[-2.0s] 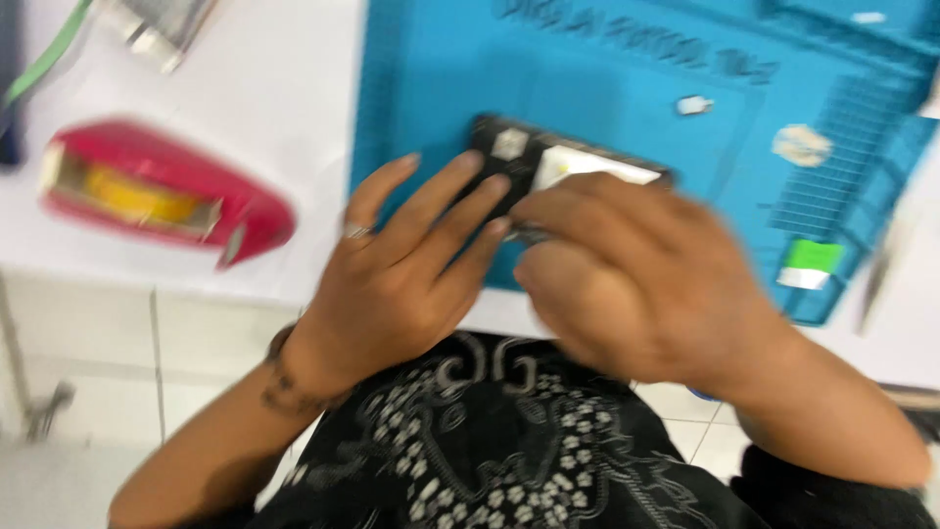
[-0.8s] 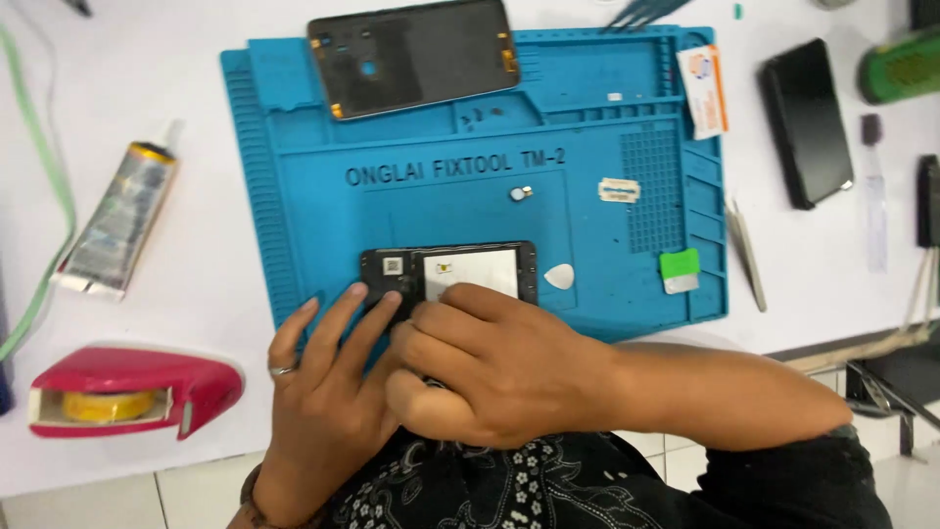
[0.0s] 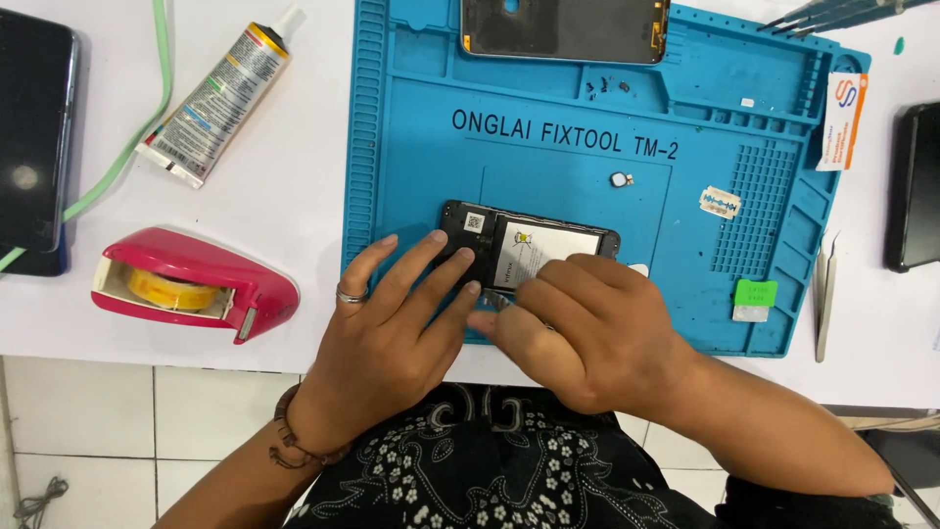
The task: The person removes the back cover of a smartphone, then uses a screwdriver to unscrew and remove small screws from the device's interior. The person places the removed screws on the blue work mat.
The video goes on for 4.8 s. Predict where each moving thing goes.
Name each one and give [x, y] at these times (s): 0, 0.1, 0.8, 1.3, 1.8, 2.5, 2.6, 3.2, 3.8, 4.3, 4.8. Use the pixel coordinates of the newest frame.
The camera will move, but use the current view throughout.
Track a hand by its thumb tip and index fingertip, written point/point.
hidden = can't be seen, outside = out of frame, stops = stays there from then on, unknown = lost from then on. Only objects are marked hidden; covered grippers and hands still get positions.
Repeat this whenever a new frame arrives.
silver precision screwdriver: [502, 301] [496, 300] [721, 93] [729, 108] [659, 201] [663, 187] [658, 185] [657, 218] [642, 238] [638, 242] [648, 238]
tiny black screw: hidden hidden [628, 87] [624, 102] [527, 212] hidden hidden hidden hidden hidden hidden
left hand: [471, 307]/[472, 293] [469, 309]/[472, 293] [473, 321]/[470, 287] [469, 321]/[467, 287] [513, 233]/[501, 192] [467, 161]/[464, 179] [443, 154]/[445, 176] [492, 228]/[503, 219] [503, 249]/[509, 250] [496, 249]/[502, 250] [498, 248]/[514, 242]
right hand: [474, 314]/[521, 324] [486, 318]/[511, 324] [696, 79]/[764, 82] [708, 94]/[783, 96] [658, 190]/[735, 192] [657, 176]/[731, 180] [651, 177]/[724, 177] [650, 213]/[736, 197] [626, 239]/[718, 226] [626, 248]/[716, 237] [645, 235]/[728, 244]

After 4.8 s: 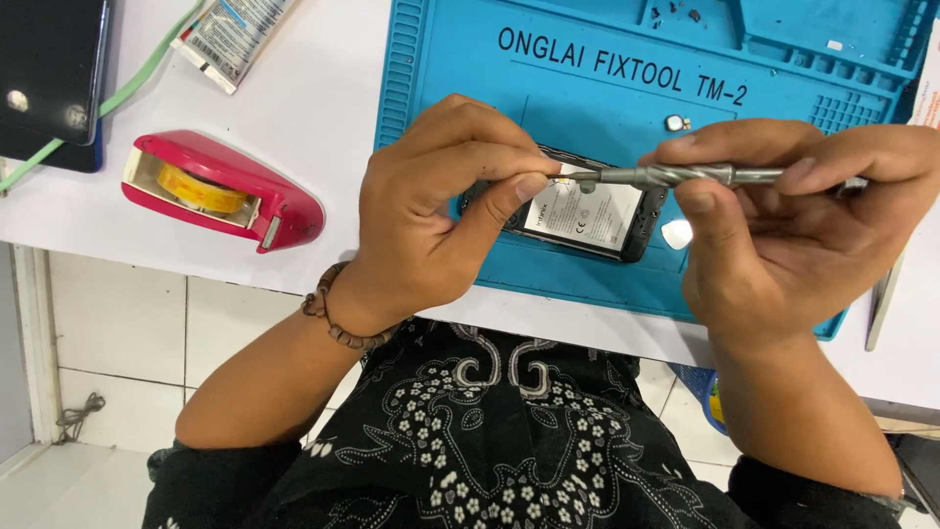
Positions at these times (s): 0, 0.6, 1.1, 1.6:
silver precision screwdriver: [705, 176] [714, 194] [699, 185] [611, 187]
left hand: [535, 174]/[553, 172] [534, 176]/[552, 181] [546, 209]/[546, 158] [531, 277]/[513, 207]
right hand: [702, 172]/[801, 184] [709, 201]/[812, 214] [683, 185]/[795, 189] [583, 185]/[634, 167]

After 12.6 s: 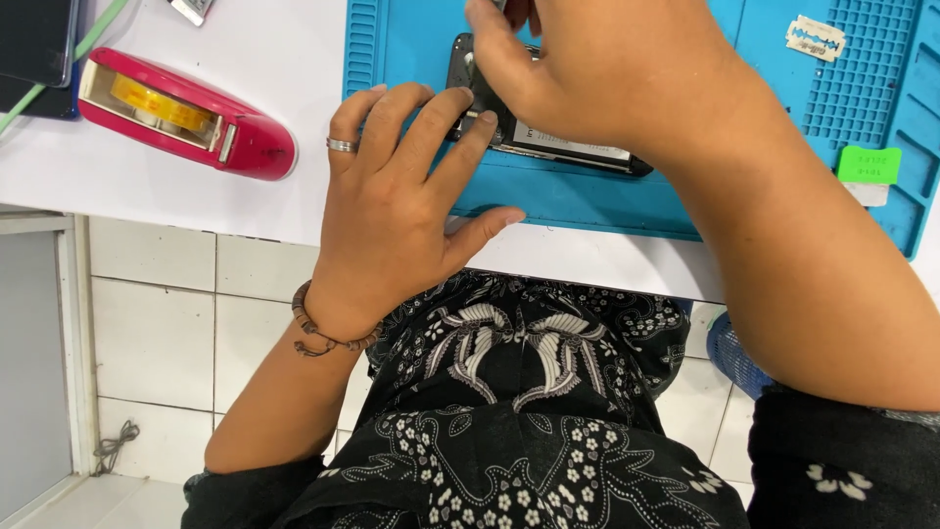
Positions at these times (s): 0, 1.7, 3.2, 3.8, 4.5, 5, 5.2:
left hand: [525, 209]/[488, 122] [526, 209]/[495, 115] [517, 205]/[495, 122] [515, 201]/[489, 125] [515, 197]/[485, 115] stops

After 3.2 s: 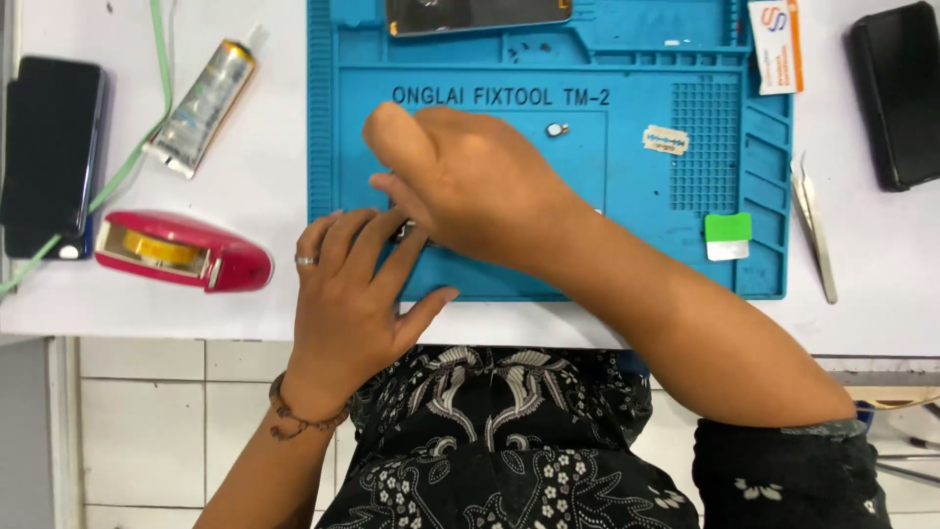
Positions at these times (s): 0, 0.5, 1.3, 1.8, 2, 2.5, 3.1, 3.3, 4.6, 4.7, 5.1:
silver precision screwdriver: hidden hidden [412, 169] [416, 168] [415, 165] [563, 113] [759, 43] [786, 54] [780, 54] [773, 54] [704, 47]
opened black smartphone with white battery: [485, 217] [485, 217] [485, 217] [485, 217] [485, 217] [485, 217] [487, 223] [490, 223] [524, 203] stops
small round phone component with flex tab: [557, 129] [557, 129] [557, 129] [557, 129] [557, 129] [557, 129] [557, 129] [557, 129] [557, 129] [557, 129] [523, 137]
left hand: [454, 284]/[428, 224] [453, 280]/[426, 225] [451, 279]/[421, 219] [448, 275]/[419, 223] [450, 275]/[422, 218] [452, 276]/[420, 228] [475, 266]/[507, 164] [483, 255]/[519, 172] [534, 80]/[532, 102] [552, 122]/[535, 127] [517, 124]/[534, 147]
right hand: [385, 173]/[404, 153] [387, 174]/[400, 162] [383, 175]/[396, 137] [376, 182]/[407, 145] [401, 161]/[404, 146] [397, 159]/[404, 163] [770, 3]/[779, 6] [817, 14]/[790, 46] [777, 37]/outside [769, 37]/outside [690, 36]/[742, 32]

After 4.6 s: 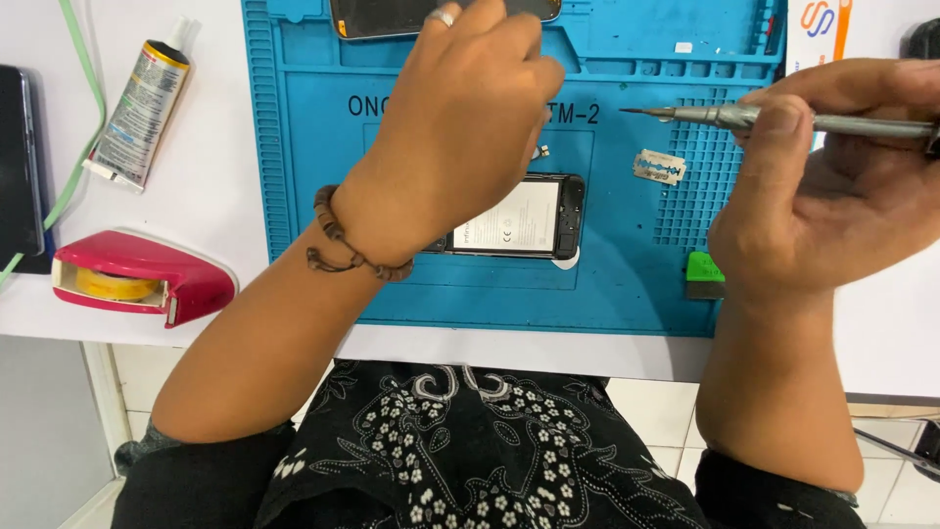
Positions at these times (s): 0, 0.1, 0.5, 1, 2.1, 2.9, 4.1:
silver precision screwdriver: [783, 121] [774, 119] [698, 90] [578, 136] [561, 138] stops
small round phone component with flex tab: [540, 151] [540, 151] [494, 167] [422, 192] [423, 232] [427, 217] [433, 216]
left hand: [507, 88]/[501, 121] [530, 128]/[507, 139] [488, 132]/[504, 166] [424, 197]/[413, 196] [412, 232]/[400, 236] [406, 243]/[412, 226] [407, 235]/[403, 218]
right hand: [786, 95]/[883, 48] [776, 93]/[874, 48] [685, 72]/[744, 83] [576, 135]/[585, 135] [446, 218]/[446, 225] [449, 206]/[452, 217] [443, 213]/[448, 198]

